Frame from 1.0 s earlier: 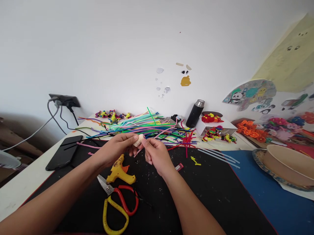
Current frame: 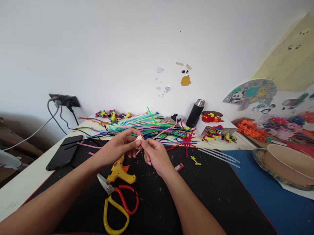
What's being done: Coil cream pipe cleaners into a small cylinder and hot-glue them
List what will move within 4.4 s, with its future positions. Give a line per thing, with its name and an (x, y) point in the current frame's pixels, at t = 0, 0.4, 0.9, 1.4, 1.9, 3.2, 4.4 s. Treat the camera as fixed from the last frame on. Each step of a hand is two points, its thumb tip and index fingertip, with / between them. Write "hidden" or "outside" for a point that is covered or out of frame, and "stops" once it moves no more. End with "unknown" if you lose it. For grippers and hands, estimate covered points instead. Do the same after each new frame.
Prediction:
cream pipe cleaner coil: (139, 139) (140, 138) (139, 138) (137, 137) (138, 138) (117, 122) (116, 119)
yellow hot glue gun: (120, 171) (120, 171) (120, 171) (120, 171) (120, 171) (116, 170) (150, 131)
left hand: (143, 141)/(142, 137) (143, 140)/(142, 135) (142, 139)/(140, 136) (141, 137)/(137, 135) (142, 139)/(137, 138) (119, 119)/(116, 119) (116, 116)/(113, 117)
right hand: (142, 138)/(141, 149) (142, 138)/(140, 149) (142, 138)/(140, 148) (145, 135)/(142, 144) (145, 136)/(144, 144) (117, 188)/(124, 172) (154, 132)/(152, 137)

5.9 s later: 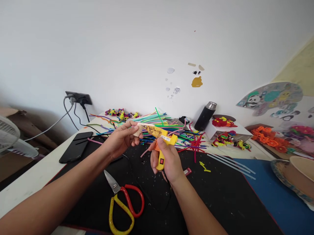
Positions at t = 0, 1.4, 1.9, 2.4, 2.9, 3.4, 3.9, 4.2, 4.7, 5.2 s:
left hand: (141, 127)/(138, 128) (141, 128)/(141, 132) stops
right hand: (159, 136)/(149, 150) (154, 138)/(149, 152) (154, 138)/(150, 154) (153, 138)/(151, 154) (152, 139)/(152, 156) stops

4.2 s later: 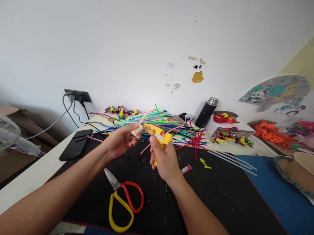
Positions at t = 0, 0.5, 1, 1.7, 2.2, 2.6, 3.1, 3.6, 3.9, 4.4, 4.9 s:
cream pipe cleaner coil: (137, 130) (137, 129) (137, 130) (138, 130) (138, 130) (138, 131) (138, 131) (139, 132) (139, 131) (139, 132) (130, 126)
left hand: (139, 125)/(141, 128) (138, 126)/(140, 128) (138, 126)/(140, 129) (139, 126)/(141, 130) (139, 126)/(141, 130) (140, 127)/(142, 129) (139, 127)/(142, 129) (140, 128)/(142, 130) (140, 128)/(142, 131) (140, 128)/(142, 131) (132, 122)/(134, 123)
right hand: (151, 136)/(151, 154) (150, 136)/(151, 154) (150, 136)/(151, 155) (150, 136)/(151, 155) (150, 136)/(151, 157) (149, 136)/(152, 157) (150, 136)/(151, 157) (150, 136)/(151, 155) (150, 137)/(151, 155) (151, 136)/(151, 153) (152, 135)/(147, 147)

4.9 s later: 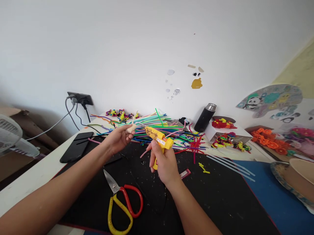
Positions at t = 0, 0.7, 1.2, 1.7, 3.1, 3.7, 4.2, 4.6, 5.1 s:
cream pipe cleaner coil: (131, 129) (126, 122) (131, 124) (139, 133) (141, 135) (140, 137) stops
yellow hot glue gun: (159, 142) (140, 156) (123, 170) stops
left hand: (132, 125)/(134, 127) (128, 118)/(126, 121) (136, 125)/(133, 124) (142, 134)/(140, 132) (146, 135)/(142, 135) stops
right hand: (152, 139)/(147, 151) (135, 160)/(143, 160) (132, 160)/(134, 160) (156, 135)/(147, 143) (149, 140)/(149, 149) stops

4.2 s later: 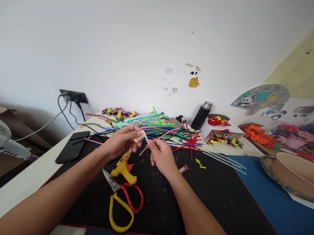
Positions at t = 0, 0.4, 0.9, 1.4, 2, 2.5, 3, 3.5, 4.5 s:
left hand: (145, 132)/(141, 133) (145, 133)/(140, 134) (144, 133)/(140, 134) (144, 134)/(141, 135) (141, 133)/(139, 136) (140, 133)/(138, 136) (141, 134)/(140, 137) (140, 132)/(138, 134) (150, 139)/(144, 140)
right hand: (148, 139)/(147, 148) (147, 139)/(147, 149) (148, 139)/(147, 148) (148, 139)/(147, 148) (147, 140)/(146, 150) (145, 140)/(146, 150) (145, 141)/(145, 151) (145, 141)/(145, 150) (148, 141)/(149, 142)

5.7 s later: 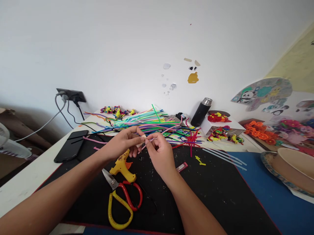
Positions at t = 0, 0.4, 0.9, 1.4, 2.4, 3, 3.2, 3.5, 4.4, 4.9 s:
cream pipe cleaner coil: (143, 140) (143, 140) (143, 140) (142, 139) (139, 137) (138, 138) (137, 138) (137, 138) (135, 141) (134, 141)
left hand: (148, 138)/(143, 138) (147, 138)/(143, 138) (147, 138)/(143, 138) (146, 137)/(143, 137) (144, 133)/(140, 134) (142, 133)/(140, 135) (141, 133)/(140, 134) (141, 134)/(141, 135) (140, 135)/(139, 141) (139, 136)/(139, 142)
right hand: (146, 140)/(147, 141) (146, 140)/(147, 141) (146, 140)/(147, 141) (146, 139)/(147, 141) (146, 139)/(146, 141) (145, 139)/(146, 143) (145, 139)/(145, 143) (144, 140)/(145, 144) (141, 142)/(141, 138) (141, 143)/(140, 139)

